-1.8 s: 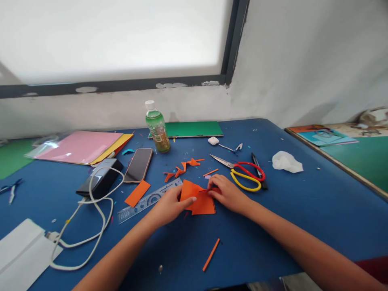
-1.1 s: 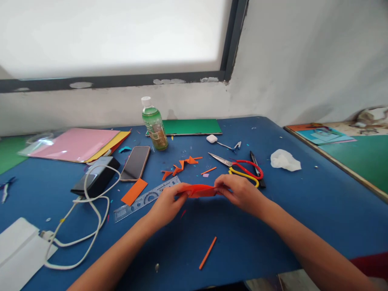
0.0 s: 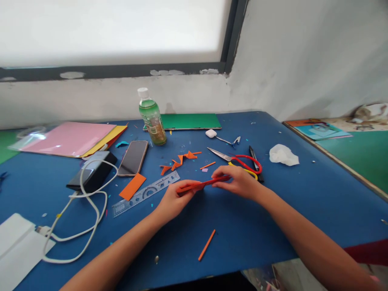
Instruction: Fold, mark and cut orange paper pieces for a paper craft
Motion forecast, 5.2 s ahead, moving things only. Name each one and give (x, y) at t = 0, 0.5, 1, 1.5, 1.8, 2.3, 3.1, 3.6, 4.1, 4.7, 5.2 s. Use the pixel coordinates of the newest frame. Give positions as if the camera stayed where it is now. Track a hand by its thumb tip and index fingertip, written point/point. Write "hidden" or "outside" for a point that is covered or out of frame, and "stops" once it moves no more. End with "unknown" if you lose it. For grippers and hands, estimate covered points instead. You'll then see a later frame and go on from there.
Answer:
stack of orange paper pieces: (195, 187) (195, 188) (195, 188) (183, 177) (184, 178) (191, 184) (190, 184) (191, 183) (193, 181) (182, 173) (164, 157)
left hand: (196, 190)/(203, 185) (198, 191)/(204, 187) (199, 189)/(202, 188) (186, 174)/(185, 168) (187, 177)/(186, 172) (194, 188)/(198, 184) (176, 193)/(180, 197) (183, 192)/(186, 184) (188, 194)/(192, 188) (182, 181)/(185, 181) (170, 173)/(167, 164)
right hand: (213, 185)/(213, 180) (208, 188)/(211, 184) (209, 185)/(210, 179) (232, 165)/(237, 162) (215, 173)/(215, 159) (211, 182)/(210, 181) (213, 180)/(210, 180) (213, 179)/(212, 179) (213, 179)/(215, 179) (235, 161)/(238, 160) (230, 166)/(231, 159)

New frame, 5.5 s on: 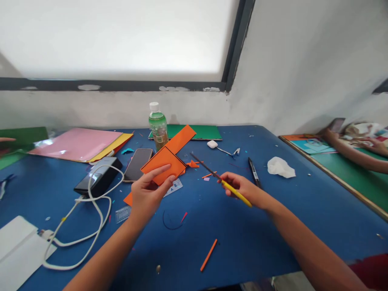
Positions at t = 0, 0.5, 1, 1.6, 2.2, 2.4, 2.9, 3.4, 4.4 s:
stack of orange paper pieces: (167, 163) (163, 167) (174, 172) (174, 172) (173, 172) (174, 171) (174, 171) (174, 172) (181, 177)
scissors with red and yellow handles: (223, 182) (217, 197) (214, 201) (212, 200) stops
left hand: (174, 177)/(169, 167) (168, 178)/(165, 172) (180, 185)/(179, 176) (180, 185)/(180, 177) (180, 185)/(179, 177) (181, 185)/(179, 176) (181, 185)/(179, 176) (181, 186)/(180, 177) (186, 191)/(186, 183)
right hand: (219, 190)/(219, 183) (211, 215)/(209, 196) (204, 222)/(210, 201) (205, 222)/(208, 202) (207, 211)/(209, 204) (207, 209)/(209, 205) (207, 208)/(209, 206) (205, 209)/(210, 205) (201, 218)/(207, 204)

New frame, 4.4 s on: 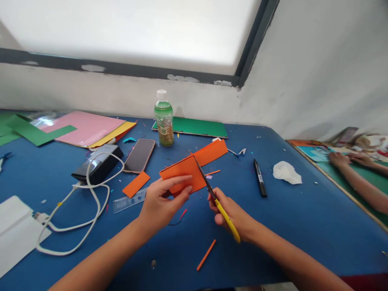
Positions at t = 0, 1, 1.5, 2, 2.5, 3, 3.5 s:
stack of orange paper pieces: (186, 172) (188, 176) (190, 178) (191, 180) (191, 179) (190, 180) (202, 203)
scissors with red and yellow handles: (216, 200) (216, 202) (216, 203) (217, 203) (216, 203) (217, 200) (235, 187)
left hand: (190, 188)/(191, 179) (191, 191)/(194, 183) (193, 194)/(197, 186) (195, 195)/(199, 187) (193, 194)/(198, 186) (193, 193)/(198, 186) (197, 210)/(208, 210)
right hand: (203, 218)/(209, 203) (209, 207)/(210, 204) (205, 212)/(209, 203) (206, 208)/(210, 205) (208, 202)/(210, 207) (207, 205)/(212, 204) (213, 198)/(221, 194)

